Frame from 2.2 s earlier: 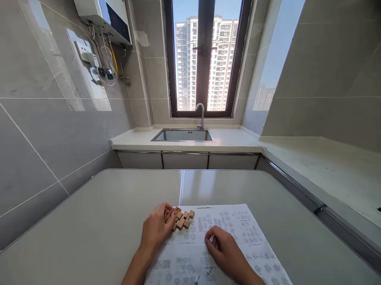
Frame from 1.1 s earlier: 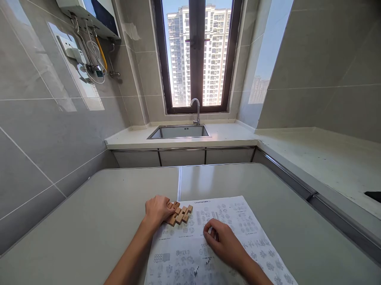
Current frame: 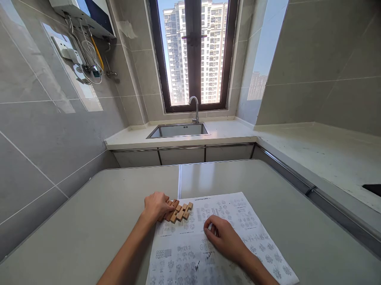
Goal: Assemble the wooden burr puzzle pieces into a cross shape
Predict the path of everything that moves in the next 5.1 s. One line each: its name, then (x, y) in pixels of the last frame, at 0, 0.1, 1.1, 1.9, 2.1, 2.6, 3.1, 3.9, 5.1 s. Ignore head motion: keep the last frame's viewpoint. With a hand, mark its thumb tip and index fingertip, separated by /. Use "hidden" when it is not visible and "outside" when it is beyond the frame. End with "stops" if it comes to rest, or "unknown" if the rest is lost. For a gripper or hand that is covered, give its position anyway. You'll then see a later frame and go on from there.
dark notched wooden slat: (172, 208) (172, 208) (169, 211) (166, 213) (164, 215) (165, 220) (164, 220) (180, 219) (214, 214)
dark slotted wooden slat: (168, 203) (168, 203) (165, 206) (161, 210) (158, 212) (159, 217) (159, 216) (170, 228) hidden
left hand: (171, 208)/(166, 209) (172, 208)/(165, 209) (168, 211)/(163, 209) (163, 219)/(159, 215) (163, 220)/(158, 214) (164, 225)/(159, 214) (162, 226)/(159, 215) (177, 227)/(177, 220) (205, 231)/(206, 226)
right hand: (208, 229)/(206, 233) (208, 229)/(206, 233) (209, 230)/(207, 233) (210, 230)/(207, 233) (209, 230)/(207, 233) (209, 230)/(207, 234) (209, 230)/(207, 234) (203, 226)/(203, 229) (223, 203)/(223, 213)

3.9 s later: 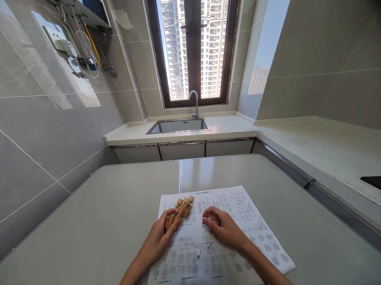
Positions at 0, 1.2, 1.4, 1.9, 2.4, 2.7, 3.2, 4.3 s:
dark notched wooden slat: (180, 211) (214, 207) (212, 205) (198, 216) (197, 218) (198, 220) (197, 218) (200, 209)
dark slotted wooden slat: (171, 220) hidden hidden hidden (186, 229) hidden hidden (193, 206)
dark notched wooden slat: hidden (210, 225) (204, 231) stops
left hand: (178, 219)/(178, 213) (206, 222)/(206, 218) (194, 205)/(196, 205) unknown
right hand: (204, 218)/(203, 221) (222, 196)/(223, 206) (221, 196)/(222, 206) (209, 212)/(213, 218) (207, 215)/(212, 220) (205, 220)/(211, 224) (205, 219)/(210, 224) (209, 213)/(207, 220)

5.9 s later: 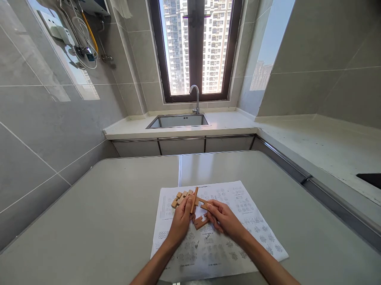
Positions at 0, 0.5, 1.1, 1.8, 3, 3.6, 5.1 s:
dark slotted wooden slat: (194, 200) (197, 202) (201, 209) (199, 206) (197, 209) (203, 203) (192, 199)
left hand: (192, 198)/(199, 200) (194, 200)/(200, 209) (183, 193)/(208, 204) (193, 200)/(201, 209) (197, 208)/(201, 211) (198, 205)/(198, 199) (187, 195)/(189, 202)
right hand: (208, 204)/(203, 211) (206, 205)/(203, 213) (206, 209)/(203, 216) (207, 207)/(205, 216) (207, 210)/(203, 216) (211, 204)/(215, 216) (203, 220)/(202, 215)

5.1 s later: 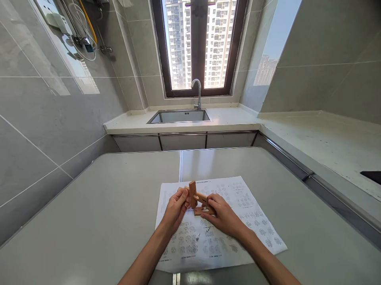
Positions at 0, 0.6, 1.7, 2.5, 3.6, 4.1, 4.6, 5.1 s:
dark notched wooden slat: (199, 197) (201, 210) (206, 218) (206, 218) (206, 224) (205, 224) (203, 222) (203, 216)
dark slotted wooden slat: (193, 194) (195, 201) (200, 209) (197, 209) (199, 211) (197, 215) (196, 214) (195, 209)
dark notched wooden slat: (202, 211) (207, 192) (209, 194) (208, 199) (206, 209) (206, 212) (206, 209) (205, 205)
left hand: (187, 189)/(189, 196) (191, 192)/(190, 203) (199, 197)/(198, 208) (198, 196)/(194, 208) (199, 200)/(196, 209) (199, 200)/(198, 209) (197, 198)/(194, 209) (196, 194)/(197, 204)
right hand: (203, 214)/(202, 209) (211, 195)/(209, 193) (214, 198)/(207, 193) (213, 196)/(206, 195) (210, 206)/(208, 208) (205, 209)/(205, 211) (207, 213)/(205, 216) (208, 207)/(215, 217)

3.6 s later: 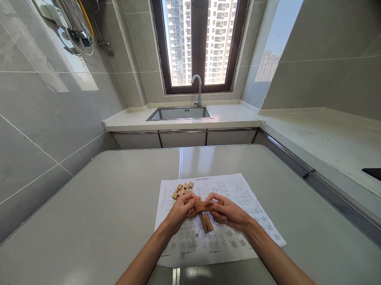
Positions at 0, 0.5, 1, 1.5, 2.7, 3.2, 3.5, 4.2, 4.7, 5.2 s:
dark notched wooden slat: (205, 220) (205, 221) (203, 218) (203, 212) (235, 178) stops
dark slotted wooden slat: (198, 207) (196, 212) (195, 211) (195, 206) (236, 179) stops
dark notched wooden slat: (205, 206) (205, 208) (205, 206) (205, 202) (235, 175) stops
pale notched wooden block: (189, 188) (189, 188) (189, 188) (189, 188) (189, 188) (189, 188) (189, 187) (190, 191) (196, 192) (206, 197)
pale notched wooden block: (183, 189) (183, 189) (183, 189) (183, 189) (183, 189) (183, 189) (184, 190) (185, 191) (190, 193) (199, 201)
pale notched wooden block: (177, 191) (177, 191) (177, 191) (177, 191) (177, 191) (177, 191) (179, 192) (184, 193) (187, 195) (192, 199)
left hand: (199, 197)/(196, 205) (198, 197)/(197, 206) (197, 195)/(194, 205) (195, 191)/(196, 200) (198, 195)/(197, 198) (200, 196)/(197, 201) (190, 192)/(192, 194) (193, 201)/(185, 179) (195, 203)/(190, 181) (197, 211)/(198, 185)
right hand: (210, 203)/(208, 205) (205, 206)/(205, 208) (207, 209)/(204, 212) (208, 203)/(215, 214) (238, 179)/(240, 182) (217, 187)/(217, 192) (207, 194)/(209, 200) (205, 200)/(206, 205) (206, 200)/(204, 200) (206, 203)/(202, 196)

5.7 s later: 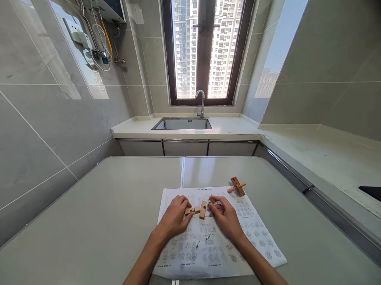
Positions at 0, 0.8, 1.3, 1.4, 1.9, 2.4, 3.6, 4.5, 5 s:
pale notched wooden block: (211, 205) (208, 199) (201, 210) (201, 211) (202, 208) (201, 217) (203, 215) (206, 206) (204, 211)
pale notched wooden block: (203, 210) (203, 210) (203, 210) (203, 210) (203, 210) (203, 221) (205, 221) (204, 214) (204, 220)
pale notched wooden block: (192, 211) (195, 208) (195, 209) (196, 209) (196, 207) (200, 209) (203, 208) (202, 211) (201, 219)
left hand: (192, 212)/(193, 212) (194, 197)/(198, 202) (196, 201)/(200, 203) (197, 202)/(201, 208) (196, 201)/(203, 205) (198, 206)/(204, 210) (202, 210)/(205, 212) (202, 204)/(205, 214) (204, 208)/(203, 217)
right hand: (209, 204)/(210, 199) (212, 203)/(208, 198) (206, 215)/(200, 207) (205, 215)/(200, 207) (208, 212)/(205, 206) (207, 217)/(205, 212) (207, 214)/(204, 211) (209, 208)/(208, 204) (208, 209)/(206, 213)

